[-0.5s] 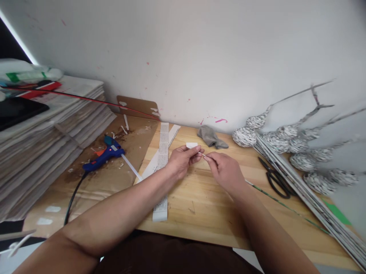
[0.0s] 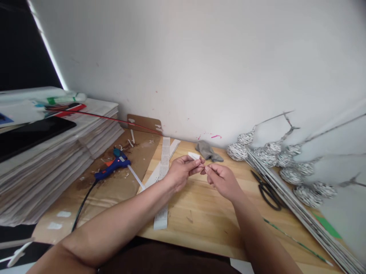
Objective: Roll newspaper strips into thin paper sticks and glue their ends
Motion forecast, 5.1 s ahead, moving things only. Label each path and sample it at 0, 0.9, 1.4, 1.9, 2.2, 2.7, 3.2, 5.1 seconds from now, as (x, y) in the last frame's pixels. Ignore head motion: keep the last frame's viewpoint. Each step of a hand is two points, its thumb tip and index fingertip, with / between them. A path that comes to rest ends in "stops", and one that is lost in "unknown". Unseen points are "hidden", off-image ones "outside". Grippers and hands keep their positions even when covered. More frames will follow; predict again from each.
thin rolled paper stick with green end: (266, 221) (122, 238) (112, 250) (111, 238) (95, 248) (77, 258) (77, 260) (47, 259)
blue hot glue gun: (114, 166) (114, 166) (112, 158) (112, 157) (100, 171) (105, 187) (109, 189) hidden
left hand: (202, 160)/(200, 160) (80, 212)/(81, 211) (64, 219)/(67, 215) (58, 206)/(57, 204) (46, 207)/(53, 201) (34, 206)/(43, 200) (38, 207)/(46, 200) (16, 227)/(23, 222)
right hand: (206, 167)/(204, 175) (109, 177)/(110, 187) (103, 167)/(105, 175) (92, 181)/(99, 172) (76, 196)/(83, 197) (82, 214)/(89, 205) (90, 215)/(92, 208) unknown

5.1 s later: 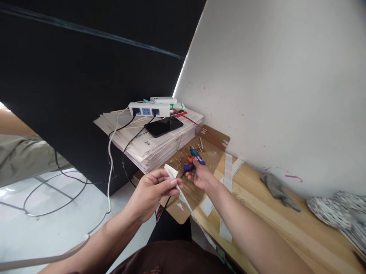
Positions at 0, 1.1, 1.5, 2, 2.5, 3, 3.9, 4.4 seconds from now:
thin rolled paper stick with green end: (189, 208) (256, 252) (231, 200) (241, 208) (242, 209) (276, 267) (269, 235) outside
left hand: (179, 180)/(175, 178) (218, 186)/(214, 181) (228, 189)/(221, 186) (237, 193)/(230, 190) (240, 197)/(235, 192) (241, 203)/(237, 195) (240, 195)/(232, 190) (222, 197)/(215, 201)

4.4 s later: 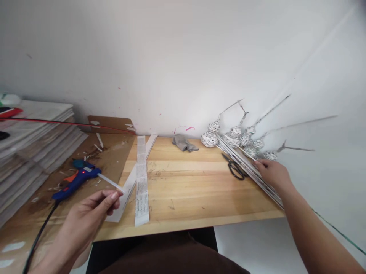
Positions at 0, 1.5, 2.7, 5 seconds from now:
printed newspaper strip: (142, 180) (150, 183) (159, 195) (168, 190)
left hand: (118, 194)/(118, 200) (149, 219)/(154, 219) (156, 172)/(152, 161) (151, 262)/(163, 250)
right hand: (254, 161)/(253, 164) (148, 175)/(151, 179) (164, 159)/(166, 164) (170, 161)/(169, 159)

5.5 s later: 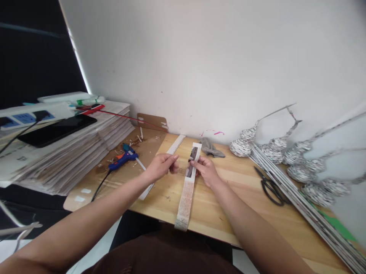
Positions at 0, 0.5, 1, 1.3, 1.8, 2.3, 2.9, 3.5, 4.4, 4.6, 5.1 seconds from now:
printed newspaper strip: (188, 188) (191, 188) (197, 186) (197, 185) (194, 183) (189, 186) (188, 186) (186, 186) (185, 189) stops
gray cloth rag: (210, 148) (210, 148) (210, 148) (210, 148) (210, 148) (210, 148) (210, 148) (205, 150) (213, 147) (213, 147) (201, 141)
left hand: (177, 155)/(177, 167) (207, 149)/(211, 139) (204, 155)/(204, 156) (201, 154)/(202, 155) (204, 145)/(207, 146) (199, 149)/(198, 146) (198, 160)/(201, 152) (195, 152)/(200, 156) (198, 158)/(201, 161) stops
right hand: (191, 162)/(191, 162) (192, 164)/(192, 163) (206, 154)/(204, 154) (204, 155)/(202, 156) (204, 153)/(204, 149) (195, 158)/(194, 156) (194, 158)/(192, 158) (210, 156)/(210, 156) (219, 152)/(220, 143) (216, 152)/(222, 143) (204, 146)/(206, 143)

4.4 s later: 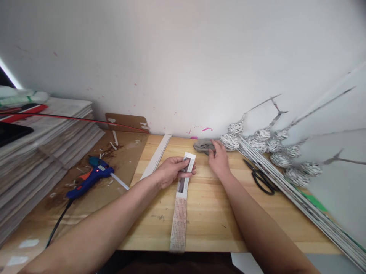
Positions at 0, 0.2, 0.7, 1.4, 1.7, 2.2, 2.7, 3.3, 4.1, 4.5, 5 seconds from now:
gray cloth rag: (205, 146) (204, 146) (191, 140) (195, 144) stops
right hand: (210, 149)/(211, 140) (207, 149)/(212, 139) (194, 145)/(195, 141) (166, 165)/(157, 173) unknown

